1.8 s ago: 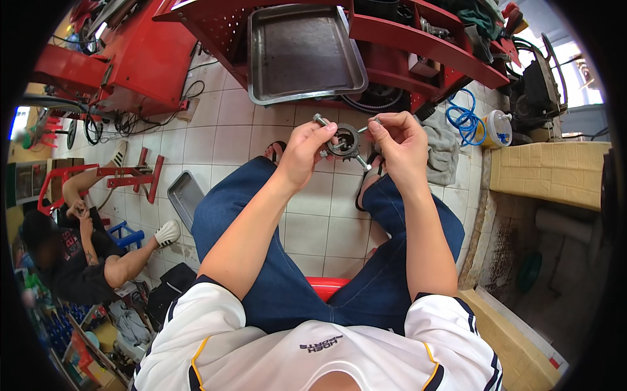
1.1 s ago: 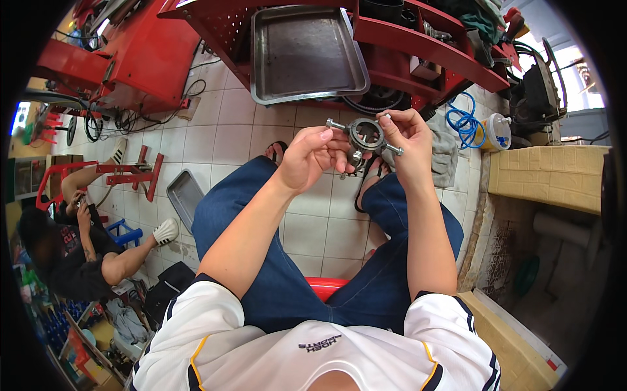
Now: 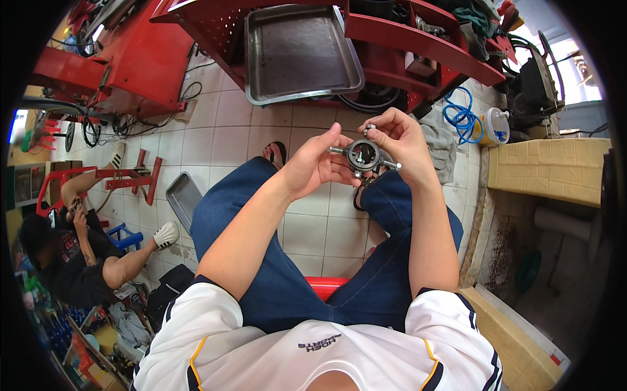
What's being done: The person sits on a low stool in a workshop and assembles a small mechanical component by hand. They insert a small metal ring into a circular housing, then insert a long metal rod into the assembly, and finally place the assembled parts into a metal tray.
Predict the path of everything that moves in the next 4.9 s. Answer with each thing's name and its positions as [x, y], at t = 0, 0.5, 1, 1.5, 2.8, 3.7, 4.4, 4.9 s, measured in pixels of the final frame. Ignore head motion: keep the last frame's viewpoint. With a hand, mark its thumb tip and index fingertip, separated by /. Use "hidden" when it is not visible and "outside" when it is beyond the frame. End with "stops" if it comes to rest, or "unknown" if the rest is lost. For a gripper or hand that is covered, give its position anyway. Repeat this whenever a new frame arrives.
circular metal housing with bolts: [363, 154] [356, 165] [351, 159] [342, 142] [330, 133] [333, 132] [334, 138] [335, 141]
left hand: [330, 120]/[362, 149] [353, 162]/[350, 151] [347, 159]/[343, 136] [340, 142]/[337, 121] [325, 126]/[320, 115] [327, 127]/[319, 116] [328, 132]/[325, 119] [328, 135]/[324, 124]
right hand: [367, 131]/[371, 124] [353, 141]/[356, 138] [352, 134]/[352, 129] [361, 119]/[363, 113] [343, 133]/[338, 131] [347, 138]/[350, 129] [344, 142]/[346, 126] [337, 143]/[338, 126]

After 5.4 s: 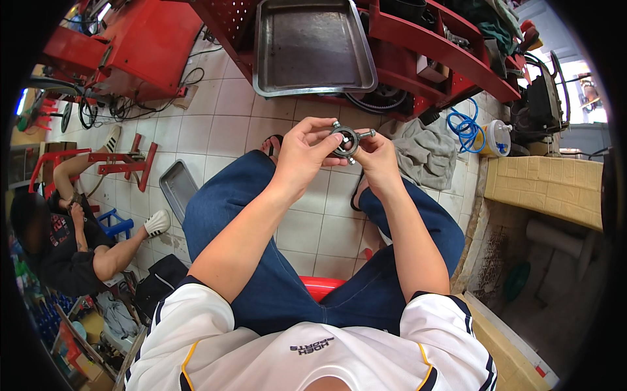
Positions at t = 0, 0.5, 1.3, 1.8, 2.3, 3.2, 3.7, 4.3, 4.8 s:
circular metal housing with bolts: [344, 142] [340, 139] [334, 136] [337, 134] [337, 128] [350, 136] [347, 137] stops
small dark metal piece: hidden hidden hidden [278, 50] [283, 73] stops
left hand: [339, 133]/[336, 123] [338, 134]/[334, 118] [332, 130]/[328, 120] [332, 129]/[329, 122] [333, 121]/[329, 112] [347, 131]/[344, 114] [346, 135]/[346, 117] [343, 131]/[339, 116] [342, 132]/[338, 117]
right hand: [344, 143]/[346, 134] [358, 133]/[343, 127] [306, 69]/[309, 62] [279, 55]/[280, 49] [377, 88]/[376, 88] [357, 139]/[358, 126] [350, 140]/[349, 132] [363, 146]/[352, 140] [359, 146]/[353, 142]

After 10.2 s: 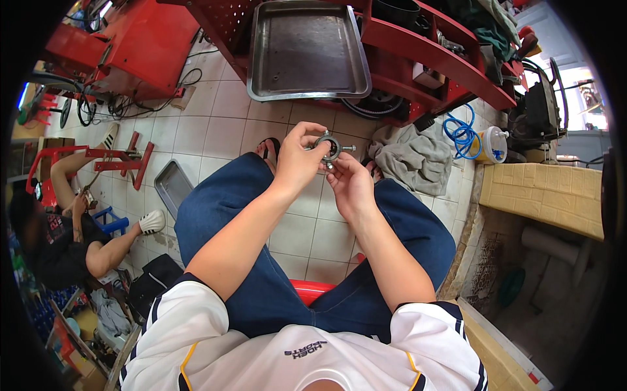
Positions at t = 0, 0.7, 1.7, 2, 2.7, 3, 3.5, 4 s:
circular metal housing with bolts: [327, 149] [331, 152] [286, 145] [292, 147] [306, 146] [303, 146] [318, 132] [328, 116]
left hand: [329, 143]/[324, 132] [334, 145]/[330, 132] [286, 140]/[285, 128] [294, 143]/[293, 131] [307, 141]/[308, 130] [304, 142]/[305, 131] [322, 126]/[317, 114] [330, 111]/[325, 97]
right hand: [341, 159]/[335, 152] [346, 154]/[338, 153] [373, 174]/[374, 174] [373, 173]/[373, 171] [363, 184]/[368, 182] [346, 198]/[351, 194] [339, 205]/[340, 203] [340, 167]/[343, 167]

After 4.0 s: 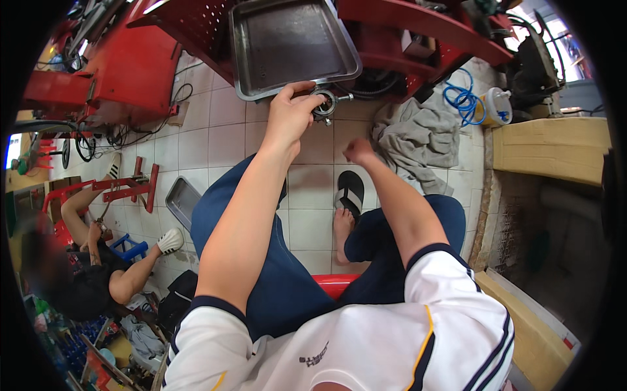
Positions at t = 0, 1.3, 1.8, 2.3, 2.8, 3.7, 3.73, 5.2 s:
circular metal housing with bolts: [322, 103] [352, 124] [350, 125] [351, 132] [355, 137] [353, 134] [354, 133] [344, 145]
left hand: [323, 97]/[315, 85] [334, 117]/[330, 116] [331, 116]/[331, 114] [332, 123]/[336, 125] [330, 126]/[344, 131] [331, 125]/[343, 126] [332, 125]/[344, 126] [330, 134]/[339, 136]
right hand: [347, 154]/[349, 153] [368, 125]/[368, 114] [363, 130]/[363, 122] [359, 137]/[362, 134] [367, 129]/[368, 129] [362, 132]/[362, 124] [361, 133]/[362, 126] [352, 148]/[357, 132]

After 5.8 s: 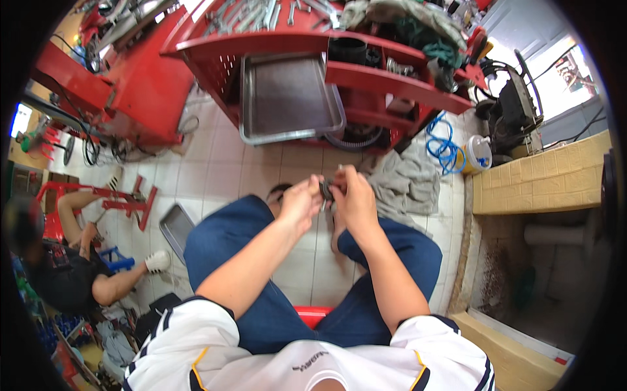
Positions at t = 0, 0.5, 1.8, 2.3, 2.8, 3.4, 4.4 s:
right hand: [336, 189]/[340, 176] [338, 187]/[340, 173] [340, 187]/[342, 172] [340, 188]/[343, 173] [341, 188]/[339, 177] [355, 175]/[353, 177] [336, 184]/[332, 190]

